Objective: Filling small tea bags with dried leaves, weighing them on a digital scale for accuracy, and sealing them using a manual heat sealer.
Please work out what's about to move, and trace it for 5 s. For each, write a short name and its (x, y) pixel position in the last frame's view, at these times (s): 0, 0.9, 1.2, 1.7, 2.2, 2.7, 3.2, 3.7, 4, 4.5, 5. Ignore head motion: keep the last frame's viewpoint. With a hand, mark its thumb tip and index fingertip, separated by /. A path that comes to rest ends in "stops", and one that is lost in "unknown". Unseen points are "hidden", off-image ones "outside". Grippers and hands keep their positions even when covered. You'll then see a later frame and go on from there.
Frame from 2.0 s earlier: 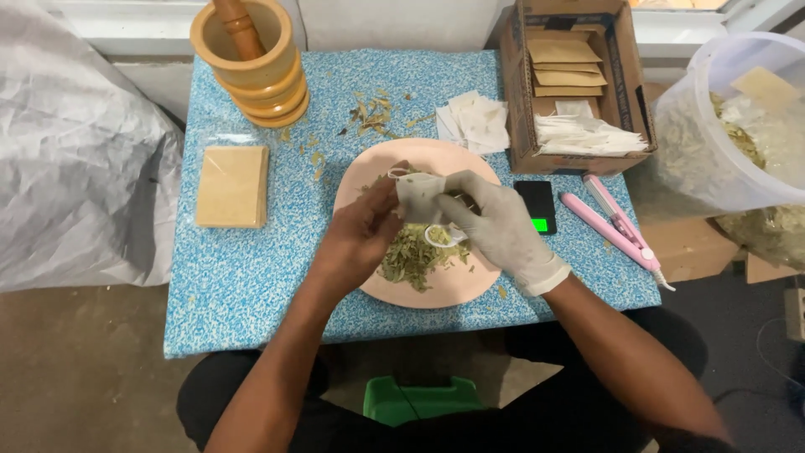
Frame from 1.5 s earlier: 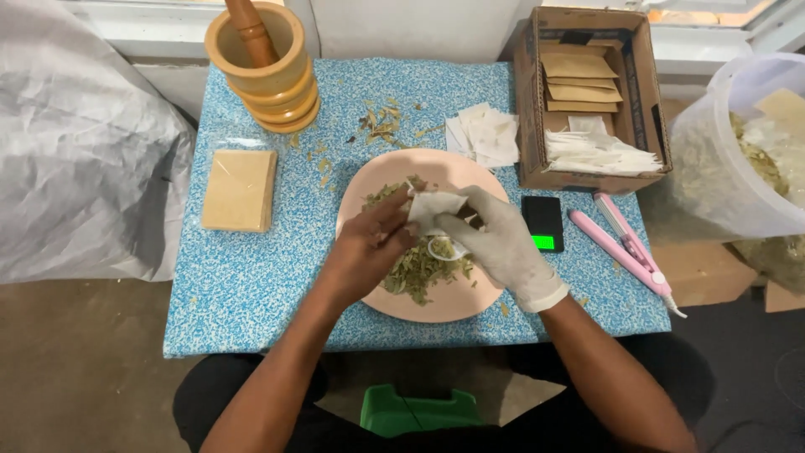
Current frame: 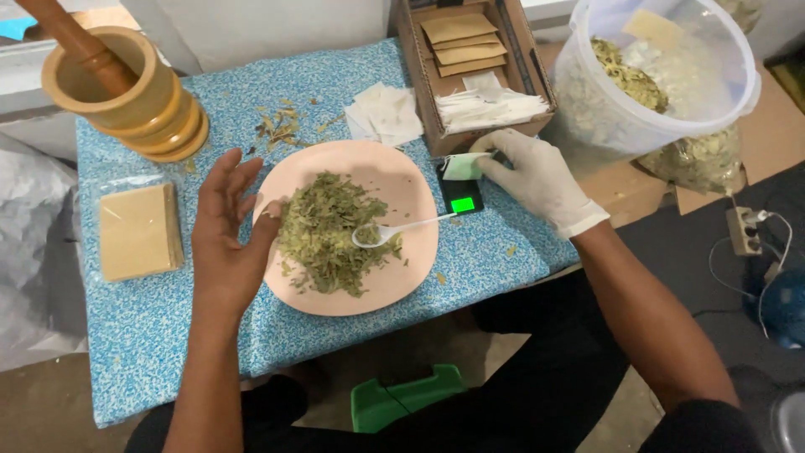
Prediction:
filled white tea bag: (463, 166) (465, 166) (465, 166) (464, 165) (465, 165) (465, 166) (464, 166) (464, 166) (464, 165) (463, 167) (364, 218)
left hand: (275, 208)/(232, 150) (280, 211)/(253, 159) (265, 230)/(277, 215) (272, 231)/(281, 220) (276, 231)/(285, 215) (278, 233)/(287, 215) (281, 233)/(288, 214) (282, 235)/(290, 214) (281, 235)/(292, 213) (304, 221)/(300, 198) (371, 250)/(363, 216)
right hand: (476, 164)/(475, 151) (477, 172)/(476, 151) (478, 172)/(477, 152) (476, 171)/(477, 151) (476, 172)/(476, 152) (477, 170)/(477, 151) (477, 170)/(478, 150) (477, 173)/(476, 153) (478, 171)/(476, 152) (476, 164)/(479, 153) (380, 206)/(372, 195)

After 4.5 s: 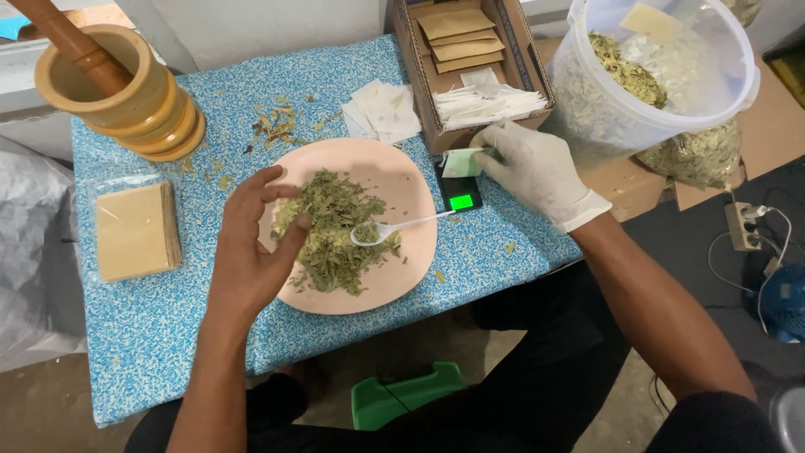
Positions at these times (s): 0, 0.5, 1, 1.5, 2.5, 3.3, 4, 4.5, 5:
filled white tea bag: (462, 162) (362, 215) (351, 210) (317, 202) (333, 206) (347, 222) (344, 225) (344, 223) hidden
pink heat sealer: hidden (512, 187) (512, 187) (512, 187) (495, 195) (377, 209) (370, 203) (357, 203) (355, 210)
left hand: (302, 218)/(298, 194) (369, 247)/(361, 213) (360, 241)/(352, 199) (318, 213)/(318, 214) (333, 227)/(320, 180) (315, 213)/(344, 190) (312, 210)/(344, 196) (346, 229)/(332, 187) (337, 230)/(329, 199)
right hand: (475, 159)/(478, 149) (378, 202)/(370, 191) (361, 207)/(365, 195) (511, 163)/(515, 147) (494, 214)/(482, 180) (386, 229)/(366, 190) (384, 225)/(369, 189) (368, 223)/(359, 186) (367, 227)/(352, 188)

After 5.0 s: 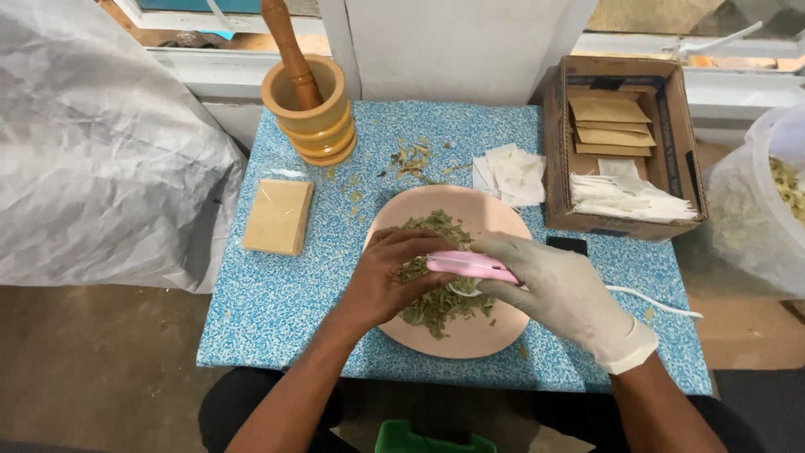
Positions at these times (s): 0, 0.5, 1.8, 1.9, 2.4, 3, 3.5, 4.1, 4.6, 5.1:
left hand: (452, 276)/(452, 245) (450, 276)/(449, 245) (448, 280)/(451, 245) (448, 279)/(451, 245) (451, 279)/(454, 243) (437, 259)/(444, 239) (441, 262)/(443, 239) (441, 253)/(445, 244) (446, 263)/(444, 246) (450, 255)/(453, 251)
right hand: (478, 283)/(473, 240) (479, 279)/(465, 241) (487, 284)/(471, 239) (487, 284)/(471, 238) (485, 281)/(471, 235) (491, 277)/(478, 231) (482, 272)/(468, 236) (484, 261)/(467, 237) stops

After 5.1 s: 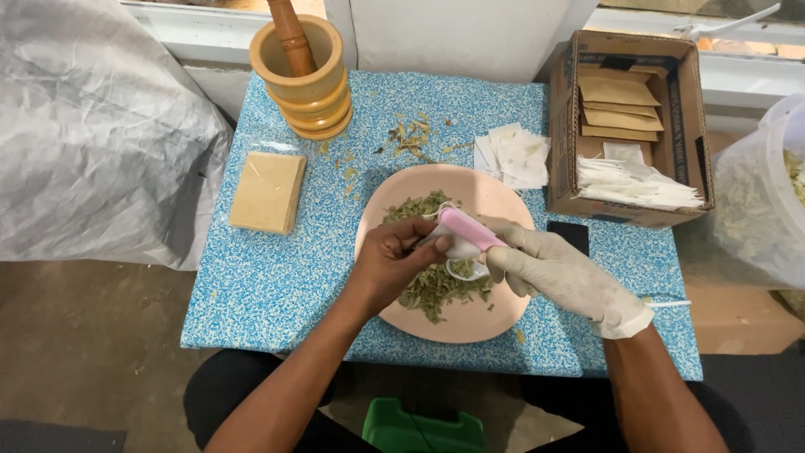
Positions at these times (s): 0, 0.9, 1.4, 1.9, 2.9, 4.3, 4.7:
left hand: (454, 238)/(456, 234) (445, 239)/(447, 233) (448, 239)/(447, 230) (444, 241)/(438, 235) (441, 230)/(444, 226) stops
right hand: (486, 246)/(469, 225) (472, 258)/(472, 215) (474, 257)/(474, 217) (474, 257)/(476, 216) (478, 253)/(479, 212) (493, 237)/(475, 213) (495, 240)/(480, 216)

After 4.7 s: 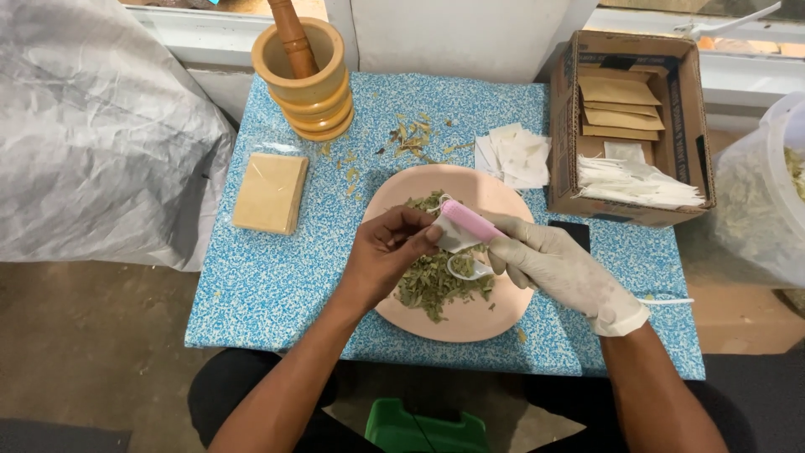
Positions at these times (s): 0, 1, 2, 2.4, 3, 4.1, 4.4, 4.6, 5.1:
filled white tea bag: (455, 233) (455, 240) (456, 242) (439, 215) (436, 213) (487, 270) (473, 256) (468, 255) (476, 254)
pink heat sealer: (488, 234) (489, 234) (492, 235) (601, 243) (651, 267) (652, 280) stops
left hand: (440, 229)/(442, 226) (445, 232)/(445, 228) (444, 231)/(446, 227) (425, 221)/(428, 215) (420, 220)/(423, 210) (459, 271)/(467, 263) (456, 270)/(466, 260) (454, 263)/(464, 253) (452, 252)/(463, 239)
right hand: (495, 239)/(480, 216) (480, 248)/(476, 212) (483, 257)/(485, 213) (585, 263)/(586, 212) (632, 279)/(657, 272) (487, 294)/(464, 269) (459, 274)/(447, 244) (469, 267)/(460, 246) (485, 255)/(469, 246)

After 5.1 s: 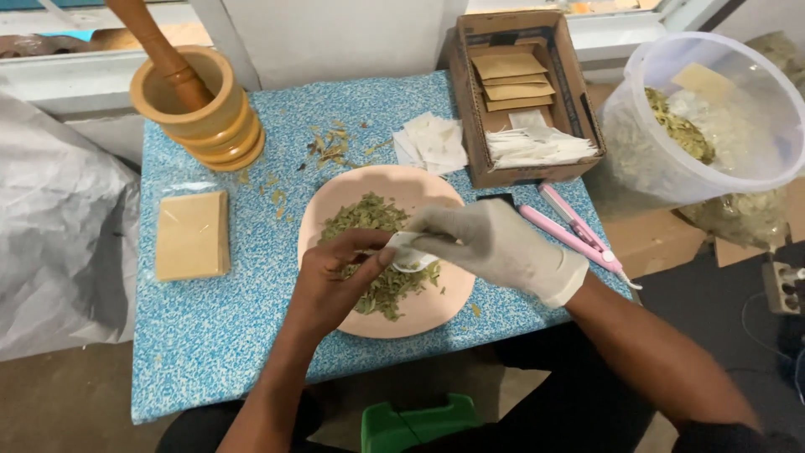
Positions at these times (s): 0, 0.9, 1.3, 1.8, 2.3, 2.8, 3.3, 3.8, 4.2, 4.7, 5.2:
filled white tea bag: (407, 247) (543, 135) hidden hidden hidden hidden hidden hidden hidden hidden hidden
empty white tea bag: hidden hidden hidden (427, 137) (428, 131) (390, 243) (374, 236) (386, 250) (406, 244) (402, 240) (391, 247)
left hand: (385, 250)/(394, 236) (375, 242)/(387, 234) (368, 240)/(379, 233) (350, 230)/(364, 222) (350, 229)/(361, 216) (388, 257)/(378, 216) (371, 237)/(377, 219) (370, 235)/(392, 233) (393, 260)/(401, 236) (397, 266)/(395, 227) (399, 270)/(390, 215)
right hand: (414, 246)/(399, 241) (538, 137)/(588, 162) (492, 115)/(490, 116) (444, 167)/(444, 144) (443, 127)/(451, 123) (395, 214)/(395, 219) (396, 245)/(391, 206) (405, 250)/(403, 244) (407, 234)/(395, 224) (410, 236)/(400, 224) (414, 245)/(396, 244)

